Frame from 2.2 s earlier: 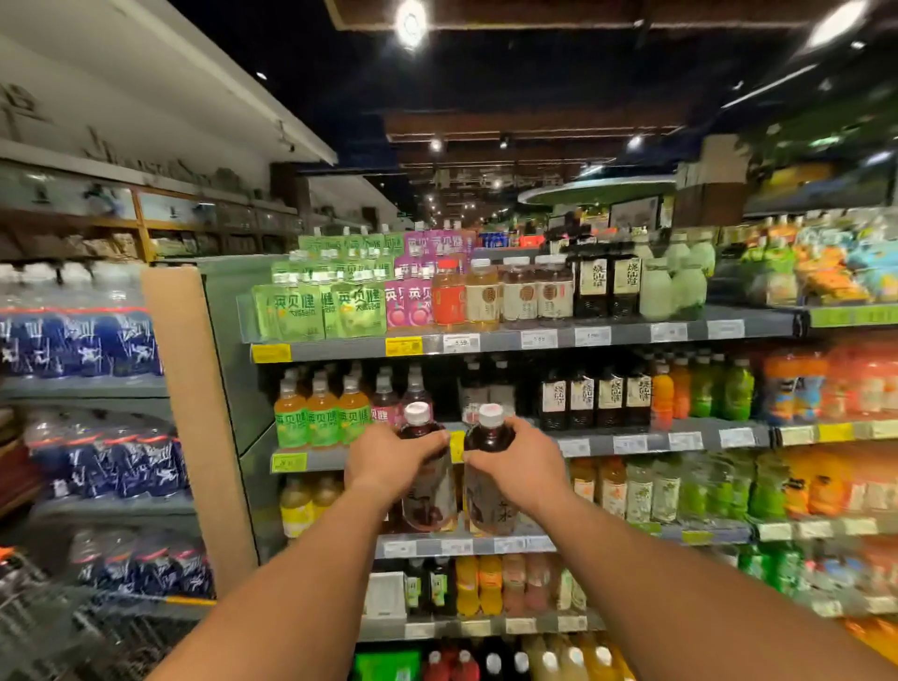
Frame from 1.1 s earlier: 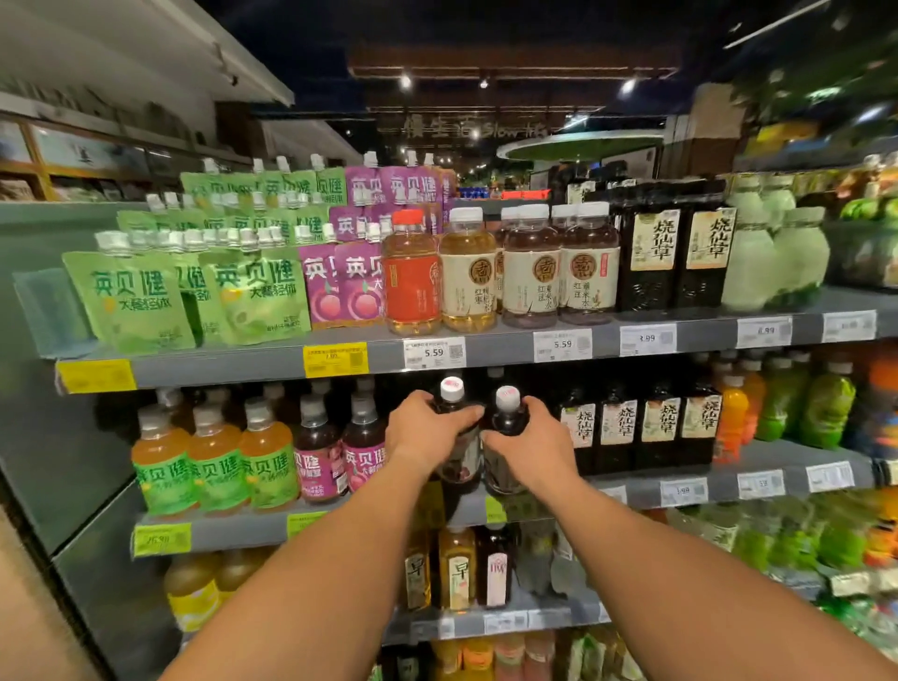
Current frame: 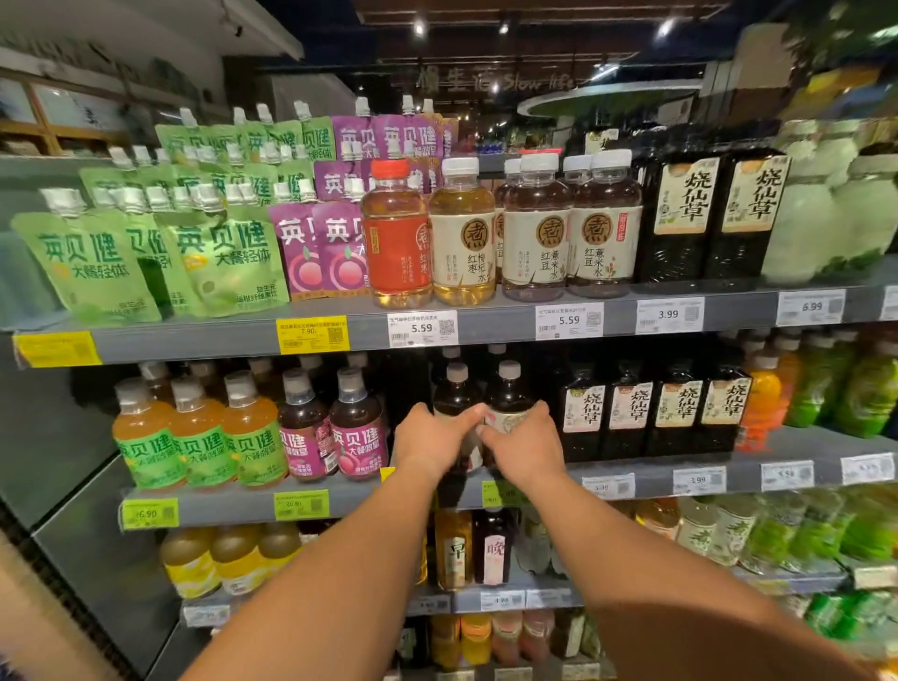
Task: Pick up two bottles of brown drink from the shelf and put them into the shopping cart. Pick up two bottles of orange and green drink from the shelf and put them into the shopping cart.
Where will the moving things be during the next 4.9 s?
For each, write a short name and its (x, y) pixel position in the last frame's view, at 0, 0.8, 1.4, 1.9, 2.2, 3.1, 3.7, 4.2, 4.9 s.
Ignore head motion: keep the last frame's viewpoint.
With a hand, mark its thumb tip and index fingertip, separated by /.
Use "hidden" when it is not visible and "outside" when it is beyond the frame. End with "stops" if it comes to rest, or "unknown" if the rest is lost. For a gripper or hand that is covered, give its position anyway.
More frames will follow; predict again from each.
left hand: (482, 406)/(432, 413) outside outside outside outside outside outside outside outside
right hand: (479, 425)/(529, 410) outside outside outside outside outside outside outside/(265, 661) outside

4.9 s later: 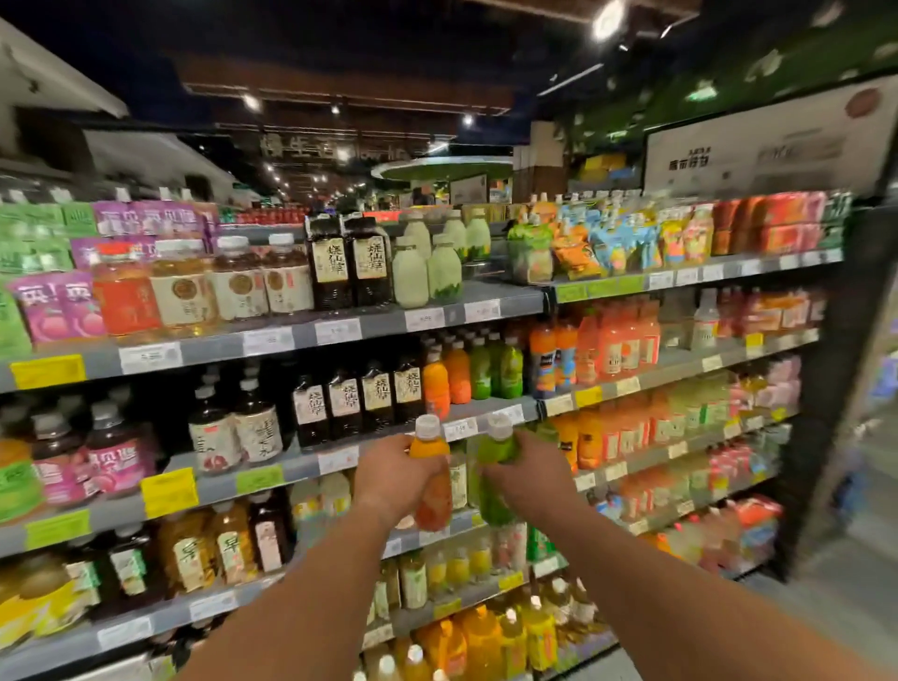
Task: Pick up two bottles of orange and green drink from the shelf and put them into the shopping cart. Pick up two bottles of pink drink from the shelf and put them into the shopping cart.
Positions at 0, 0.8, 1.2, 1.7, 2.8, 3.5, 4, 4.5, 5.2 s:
bright orange drink bottle: (429, 473) (479, 378) (477, 369) (471, 377) stops
bright green drink bottle: (497, 469) (511, 377) (502, 364) (491, 373) stops
left hand: (449, 457)/(434, 460) (495, 367)/(476, 369) (491, 359)/(471, 362) (481, 366)/(465, 376) (403, 465)/(372, 475) outside outside outside outside
right hand: (481, 465)/(494, 455) (501, 375)/(511, 367) (495, 363)/(500, 354) (482, 368)/(496, 367) (422, 462)/(435, 447) outside outside outside outside

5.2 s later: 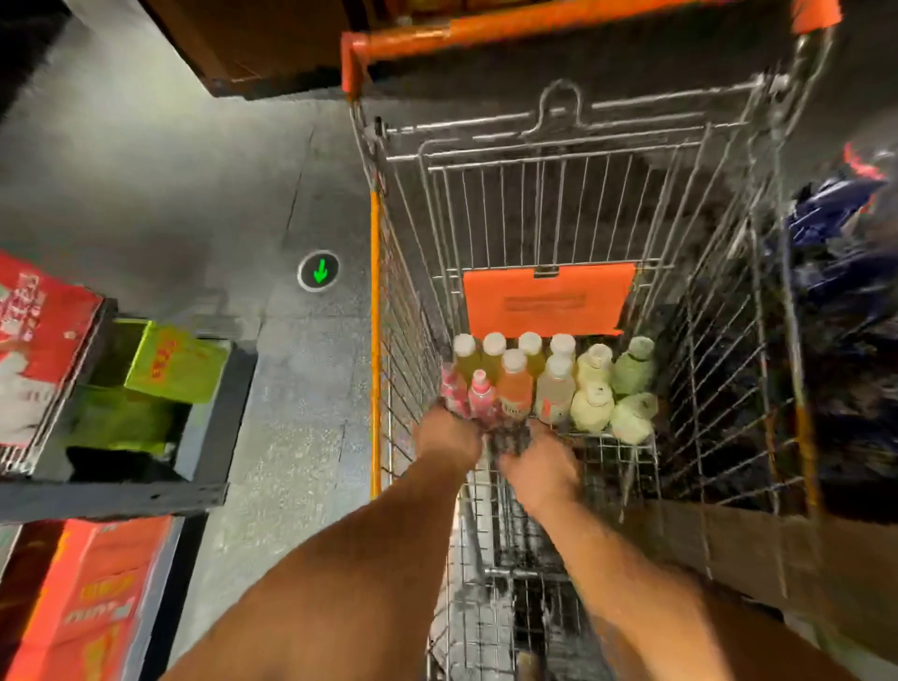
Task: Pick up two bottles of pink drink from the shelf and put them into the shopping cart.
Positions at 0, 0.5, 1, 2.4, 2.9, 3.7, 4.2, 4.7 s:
small pink drink bottle: (483, 397) (481, 391) (500, 410) hidden hidden hidden hidden hidden
left hand: (474, 422)/(457, 415) (473, 384)/(462, 382) (464, 384)/(466, 396) unknown
right hand: (500, 451)/(519, 428) (476, 392)/(483, 380) (497, 406)/(501, 403) unknown

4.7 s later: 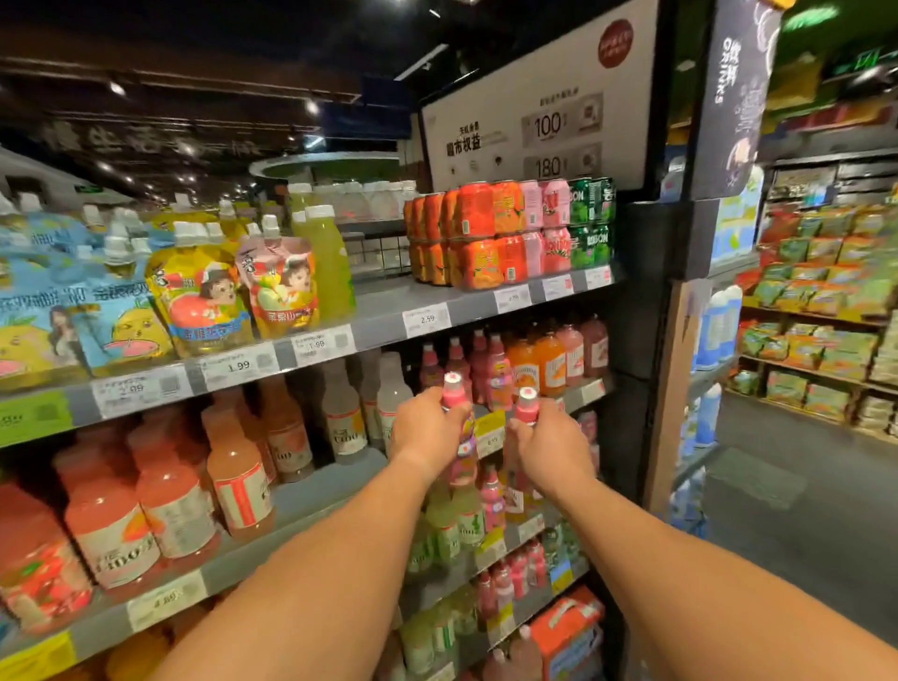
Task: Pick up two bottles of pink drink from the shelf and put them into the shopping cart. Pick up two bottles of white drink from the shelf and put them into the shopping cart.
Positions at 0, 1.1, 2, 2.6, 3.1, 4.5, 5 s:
small pink drink bottle: (459, 433) (457, 397) (447, 399) stops
small pink drink bottle: (523, 447) (474, 392) stops
left hand: (464, 404)/(455, 410) (457, 371)/(446, 389) (324, 555)/(279, 573) unknown
right hand: (517, 416)/(534, 418) (469, 367)/(481, 371) (370, 525)/(392, 505) unknown

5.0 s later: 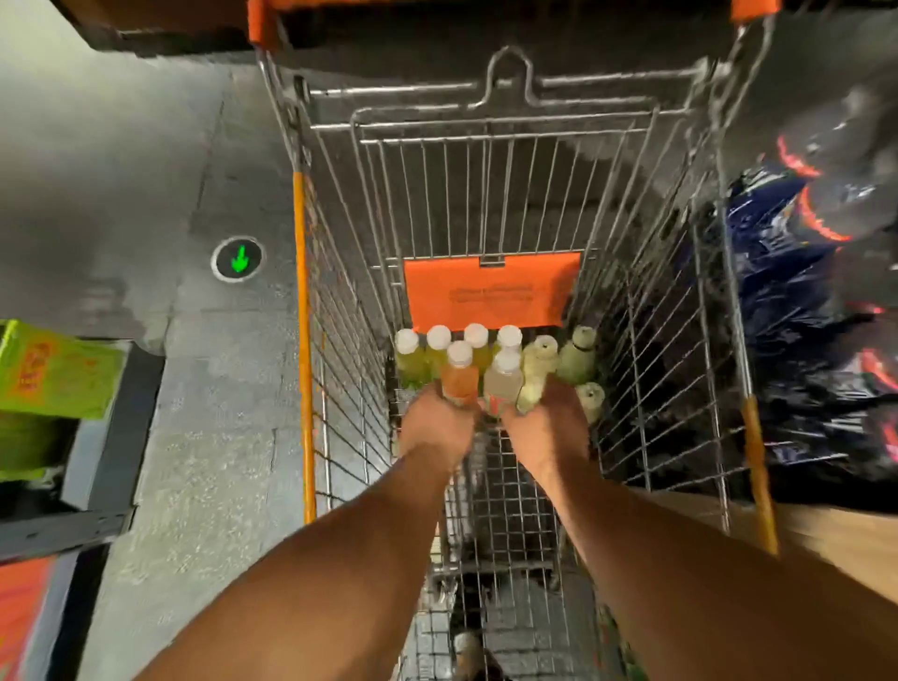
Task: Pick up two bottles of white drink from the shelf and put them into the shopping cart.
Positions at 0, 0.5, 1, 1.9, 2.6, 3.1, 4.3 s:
cloudy white juice bottle: (502, 382) (501, 379) (521, 402) hidden hidden hidden hidden
left hand: (474, 401)/(454, 400) (471, 380)/(462, 368) (476, 396)/(472, 382) unknown
right hand: (501, 397)/(538, 386) (488, 379)/(515, 366) (504, 399)/(520, 394) unknown

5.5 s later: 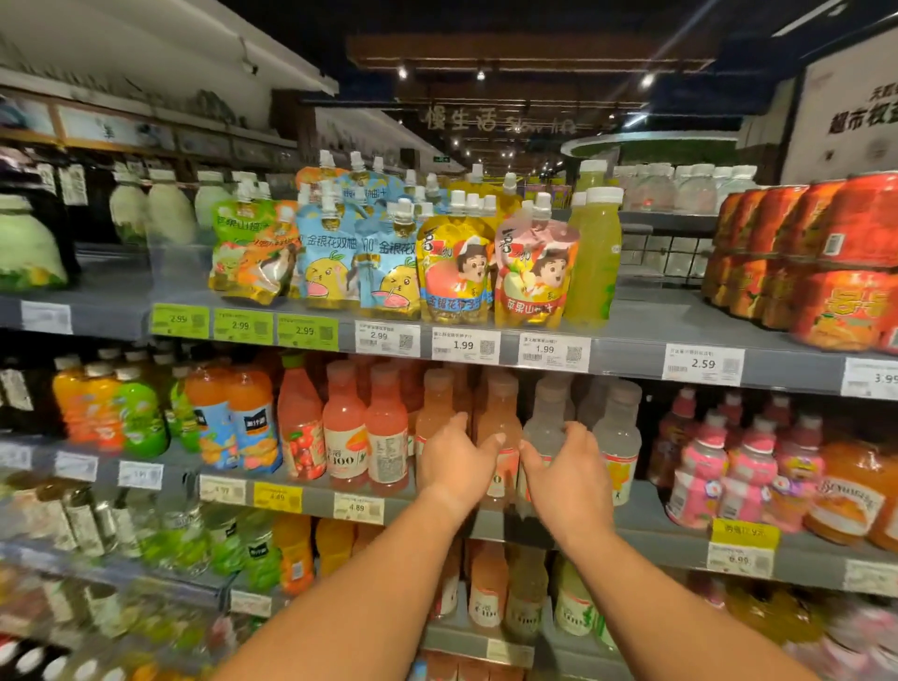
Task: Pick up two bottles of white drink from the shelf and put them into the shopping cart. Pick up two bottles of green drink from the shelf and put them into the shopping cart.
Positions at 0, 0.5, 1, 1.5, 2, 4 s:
peach-colored juice bottle: (498, 440) (417, 477) hidden hidden hidden hidden
left hand: (499, 432)/(463, 417) (68, 622)/(36, 607) outside outside outside outside
right hand: (526, 439)/(565, 429) (101, 644)/(183, 611) outside outside outside outside

